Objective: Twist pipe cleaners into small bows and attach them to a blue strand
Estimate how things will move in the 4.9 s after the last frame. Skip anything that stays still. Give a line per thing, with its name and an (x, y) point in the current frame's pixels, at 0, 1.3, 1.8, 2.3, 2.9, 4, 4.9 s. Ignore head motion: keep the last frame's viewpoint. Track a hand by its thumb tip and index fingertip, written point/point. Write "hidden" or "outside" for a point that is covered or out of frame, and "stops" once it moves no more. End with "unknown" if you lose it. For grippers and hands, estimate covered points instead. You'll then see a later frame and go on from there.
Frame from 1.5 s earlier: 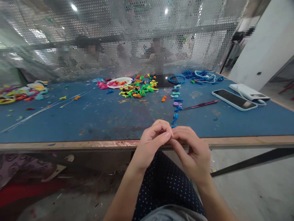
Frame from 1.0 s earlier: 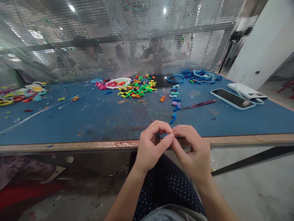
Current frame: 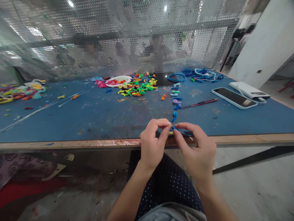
left hand: (170, 127)/(171, 126) (181, 131)/(182, 135) (179, 132)/(192, 137) (168, 150)/(173, 154) (175, 131)/(181, 137) (177, 136)/(182, 139) (169, 130)/(172, 134)
right hand: (176, 132)/(176, 128) (216, 118)/(215, 123) (199, 122)/(196, 125) (178, 137)/(175, 138) (182, 139)/(182, 137) (181, 136)/(178, 135) (172, 134)/(168, 135)

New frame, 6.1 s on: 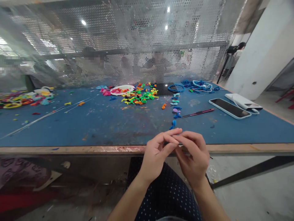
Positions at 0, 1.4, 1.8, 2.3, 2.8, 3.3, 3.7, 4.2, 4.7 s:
strand of pipe cleaner bows with blue ring: (176, 110) (176, 112) (176, 112) (177, 112) (177, 113) (177, 113) (177, 115) (177, 115) (180, 115)
left hand: (177, 142)/(178, 147) (176, 138)/(172, 129) (174, 133)/(161, 131) (165, 137)/(158, 143) (172, 137)/(159, 144) (175, 127)/(158, 129) (178, 135)/(165, 129) (174, 163)/(166, 165) (162, 132)/(166, 124)
right hand: (176, 142)/(175, 138) (179, 140)/(176, 137) (175, 138)/(172, 137) (178, 138)/(174, 134) (176, 140)/(172, 138) (176, 137)/(174, 140) (176, 137)/(174, 140) (180, 135)/(177, 134) (181, 139)/(177, 138)

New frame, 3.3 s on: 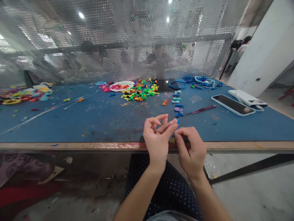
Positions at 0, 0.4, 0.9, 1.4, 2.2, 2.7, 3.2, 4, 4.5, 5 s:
left hand: (176, 124)/(159, 126) (179, 132)/(165, 125) (174, 161)/(166, 164) (162, 129)/(167, 121) (174, 140)/(177, 144) (173, 136)/(176, 139) (171, 138)/(174, 130) (176, 127)/(159, 114) (180, 131)/(173, 121) (185, 148)/(178, 132)
right hand: (177, 134)/(175, 138) (177, 134)/(175, 137) (181, 132)/(178, 131) (182, 136)/(177, 135) (181, 136)/(177, 135) (175, 141)/(170, 133) (180, 136)/(178, 139) (177, 136)/(174, 137) (181, 136)/(179, 135) (177, 140)/(185, 134)

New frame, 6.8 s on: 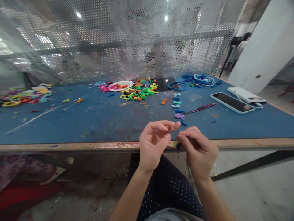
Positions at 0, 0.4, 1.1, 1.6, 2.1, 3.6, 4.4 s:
left hand: (175, 136)/(167, 133) (175, 129)/(163, 128) (178, 151)/(169, 138) (178, 157)/(174, 141) (167, 151)/(163, 152) (176, 141)/(162, 107) (181, 128)/(165, 104)
right hand: (178, 136)/(177, 137) (175, 139)/(174, 138) (173, 148)/(179, 128) (173, 154)/(173, 133) (184, 130)/(182, 133) (174, 143)/(171, 144) (178, 133)/(176, 136)

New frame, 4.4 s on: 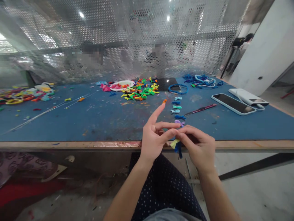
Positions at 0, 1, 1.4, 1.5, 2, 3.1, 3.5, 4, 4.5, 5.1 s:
strand of pipe cleaner bows with blue ring: (180, 118) (177, 109) (179, 114) (182, 121) (180, 128) (179, 129) (178, 129) (179, 132) stops
left hand: (181, 128)/(165, 104) (146, 111)/(146, 109) (176, 119)/(189, 123) (179, 134)/(188, 132) (178, 173)/(172, 161) (176, 184)/(170, 171) (176, 183)/(173, 167) (174, 180)/(176, 183) (179, 181)/(179, 166) (179, 171)/(184, 177)
right hand: (178, 133)/(177, 137) (183, 96)/(177, 94) (194, 159)/(191, 163) (189, 179)/(184, 184) (204, 177)/(195, 167) (172, 161)/(170, 164) (170, 164)/(169, 168) (172, 158)/(168, 161) (171, 156)/(167, 162) (174, 155)/(168, 159)

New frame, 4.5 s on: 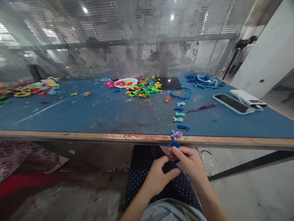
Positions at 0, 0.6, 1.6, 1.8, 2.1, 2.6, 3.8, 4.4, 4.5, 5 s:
strand of pipe cleaner bows with blue ring: (180, 128) (181, 127) (175, 122) (179, 110) (182, 73) (174, 58) (164, 52) (163, 59) (163, 61) (159, 68)
left hand: (179, 170)/(179, 158) (179, 162)/(183, 168) (173, 167)/(180, 168) (169, 161)/(177, 160) (165, 149)/(175, 141) (161, 152)/(167, 147) (150, 66)/(152, 65) (163, 76)/(166, 77) (164, 77)/(165, 78) (159, 75)/(159, 75)
right hand: (173, 147)/(169, 153) (175, 147)/(170, 150) (181, 92)/(181, 88) (188, 66)/(185, 66) outside outside outside (176, 0)/outside (176, 2)/(173, 1) (170, 11)/(167, 15)

